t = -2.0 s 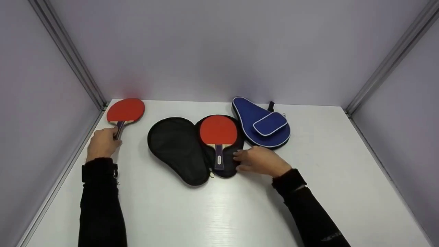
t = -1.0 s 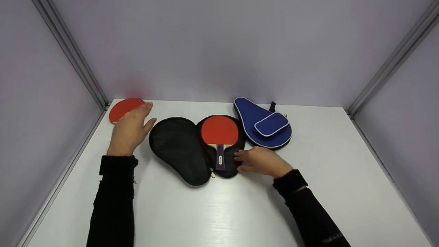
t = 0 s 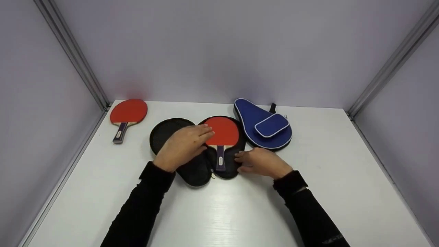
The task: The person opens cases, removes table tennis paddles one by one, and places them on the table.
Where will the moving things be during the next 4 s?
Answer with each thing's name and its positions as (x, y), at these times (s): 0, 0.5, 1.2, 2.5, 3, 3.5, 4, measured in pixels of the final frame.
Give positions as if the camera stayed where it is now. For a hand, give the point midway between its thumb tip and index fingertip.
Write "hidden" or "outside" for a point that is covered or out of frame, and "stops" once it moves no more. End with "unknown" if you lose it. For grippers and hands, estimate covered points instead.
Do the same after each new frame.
red table tennis paddle: (220, 139) (220, 139) (220, 139) (215, 129) (211, 124) (201, 113) (183, 107)
left hand: (211, 140) (219, 160) (221, 167) (211, 139) (202, 127) (189, 120) (171, 114)

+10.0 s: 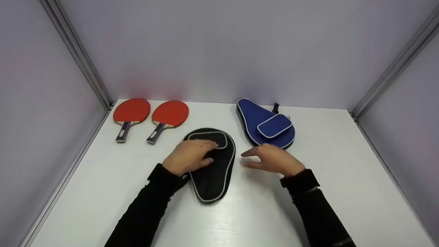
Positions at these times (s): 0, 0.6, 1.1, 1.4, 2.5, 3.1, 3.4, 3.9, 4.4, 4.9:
black paddle case: (210, 163) (209, 159) (206, 141) (205, 136) (207, 124) stops
blue paddle case: (265, 126) (265, 126) (265, 126) (265, 126) (265, 126) (264, 126) (264, 126) (262, 134) (258, 141) (252, 149)
left hand: (215, 152) (224, 180) (214, 164) (212, 160) (207, 147) (207, 147) (207, 148) (208, 148) (217, 145) (240, 157)
right hand: (243, 160) (244, 159) (245, 159) (245, 157) (260, 139) (280, 128) (279, 128) (275, 135) (269, 144) (263, 154)

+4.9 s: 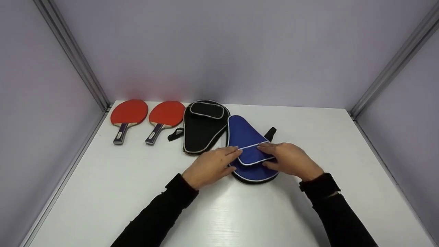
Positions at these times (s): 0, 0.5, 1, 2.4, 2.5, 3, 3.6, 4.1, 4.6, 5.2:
blue paddle case: (250, 150) (249, 156) (250, 156) (258, 151) (259, 149) (259, 146) (264, 154) (267, 163) stops
left hand: (239, 158) (248, 166) (247, 166) (259, 164) (260, 162) (264, 159) (275, 171) (281, 183) (261, 174) (258, 168)
right hand: (262, 155) (264, 158) (281, 158) (293, 163) (294, 164) (292, 169) (304, 162) (299, 153) stops

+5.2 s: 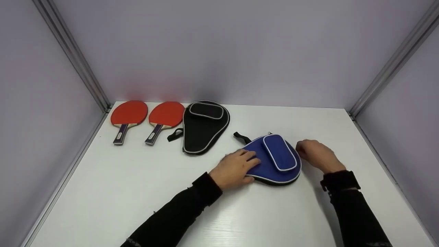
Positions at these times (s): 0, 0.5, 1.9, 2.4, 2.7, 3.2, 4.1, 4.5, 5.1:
blue paddle case: (265, 161) (264, 154) (260, 142) (260, 142) (261, 141) (260, 148) (257, 163) stops
left hand: (258, 167) (256, 160) (256, 149) (256, 149) (257, 150) (262, 158) (267, 176) (266, 176) (265, 172)
right hand: (298, 153) (300, 153) (285, 162) (279, 162) (282, 161) (289, 155) (281, 153) stops

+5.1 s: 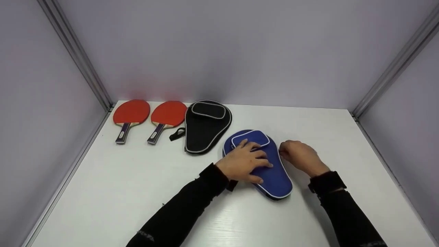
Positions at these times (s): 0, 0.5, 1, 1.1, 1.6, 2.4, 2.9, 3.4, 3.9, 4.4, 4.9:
blue paddle case: (258, 162) (257, 158) (257, 153) (257, 153) (257, 150) (257, 149) (257, 149) (257, 149) (257, 148) (256, 150) (250, 158)
left hand: (267, 172) (266, 168) (268, 162) (268, 161) (269, 156) (269, 156) (269, 156) (270, 155) (269, 155) (267, 159) (255, 168)
right hand: (282, 153) (283, 154) (284, 154) (284, 154) (286, 154) (298, 167) (297, 177) (287, 183) (276, 181) (274, 180) (276, 158)

